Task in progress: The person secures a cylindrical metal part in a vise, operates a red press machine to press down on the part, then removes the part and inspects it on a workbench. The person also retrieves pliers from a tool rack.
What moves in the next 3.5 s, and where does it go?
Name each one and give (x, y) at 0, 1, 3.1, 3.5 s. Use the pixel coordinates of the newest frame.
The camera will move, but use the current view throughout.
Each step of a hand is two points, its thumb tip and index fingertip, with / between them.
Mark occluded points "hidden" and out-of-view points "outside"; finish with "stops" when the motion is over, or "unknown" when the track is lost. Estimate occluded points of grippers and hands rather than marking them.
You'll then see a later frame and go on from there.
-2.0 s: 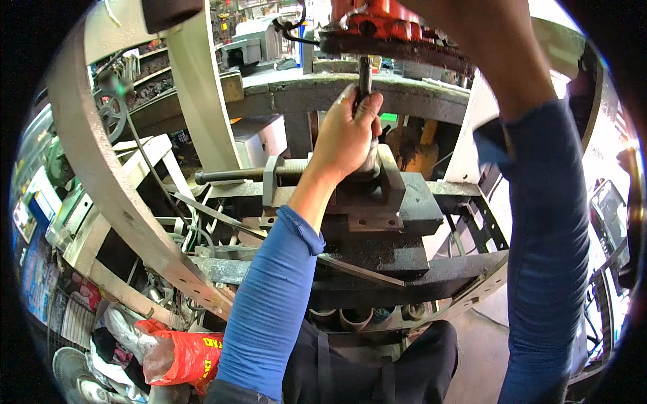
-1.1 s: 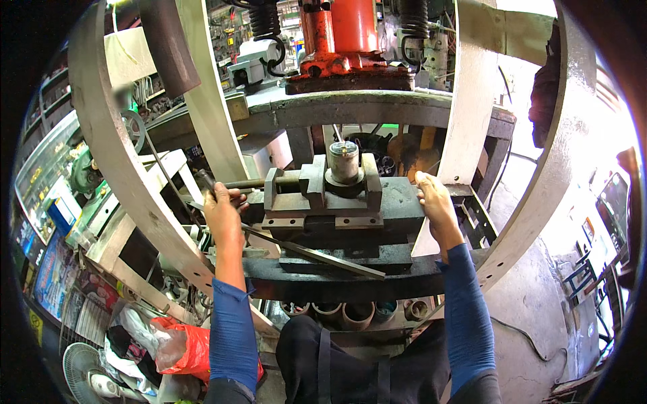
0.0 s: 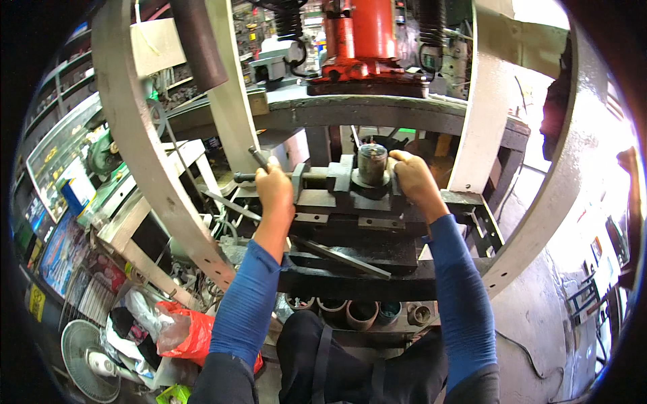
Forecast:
dark steel punch rod: (265, 166) (358, 112) (372, 109) (372, 110)
left hand: (267, 158)/(271, 165) (368, 117)/(367, 105) (378, 117)/(373, 121) (383, 115)/(377, 119)
right hand: (390, 160)/(383, 158) (401, 167)/(400, 151) unknown

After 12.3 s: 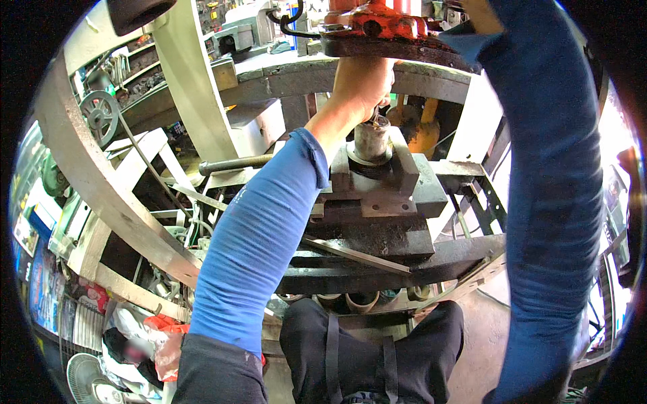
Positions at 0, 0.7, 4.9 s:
left hand: (399, 48)/(394, 65) (394, 52)/(386, 70) (383, 38)/(386, 57)

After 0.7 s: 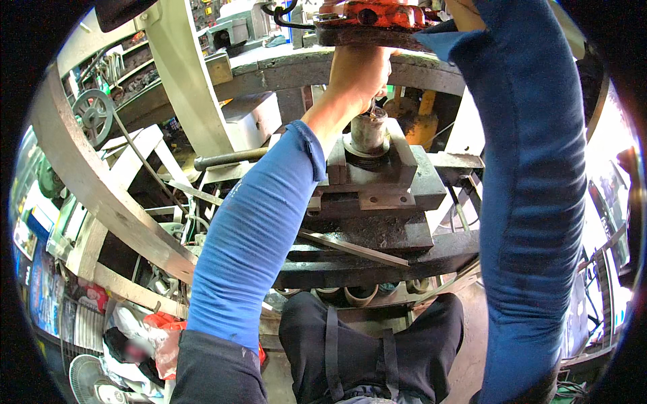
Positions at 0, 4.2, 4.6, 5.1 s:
left hand: (392, 45)/(385, 63) (381, 32)/(384, 50) (380, 24)/(386, 50) (380, 48)/(376, 57)

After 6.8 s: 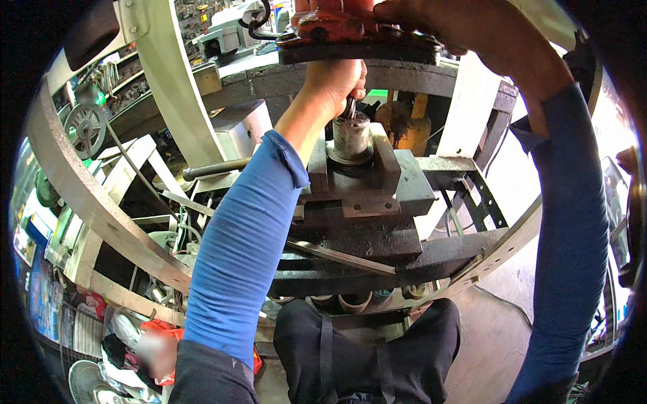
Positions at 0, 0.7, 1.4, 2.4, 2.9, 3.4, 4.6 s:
dark steel punch rod: (351, 101) (345, 101) (345, 101) (348, 105) (346, 105) (349, 107) (358, 114)
left hand: (359, 46)/(352, 63) (355, 39)/(355, 60) (358, 47)/(350, 65) (361, 38)/(352, 64) (360, 42)/(359, 63) (362, 42)/(355, 66) (384, 47)/(377, 70)
right hand: (379, 16)/(435, 33) (410, 14)/(403, 9) (412, 11)/(417, 11) (408, 16)/(413, 5) outside/(428, 2) unknown

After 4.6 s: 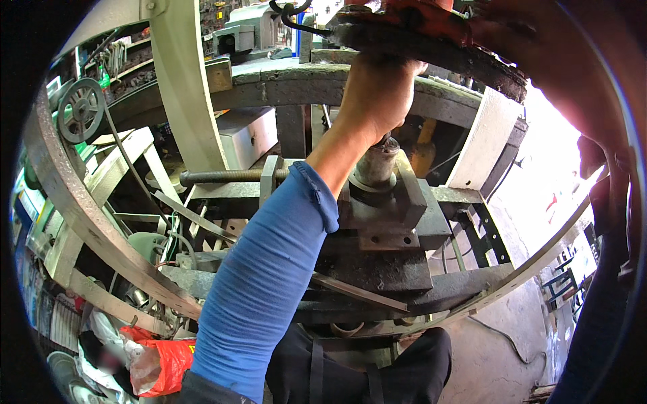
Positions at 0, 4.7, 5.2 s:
dark steel punch rod: (385, 133) hidden (410, 119)
left hand: (423, 66)/(412, 89) (437, 109)/(431, 103) (480, 129)/(455, 153)

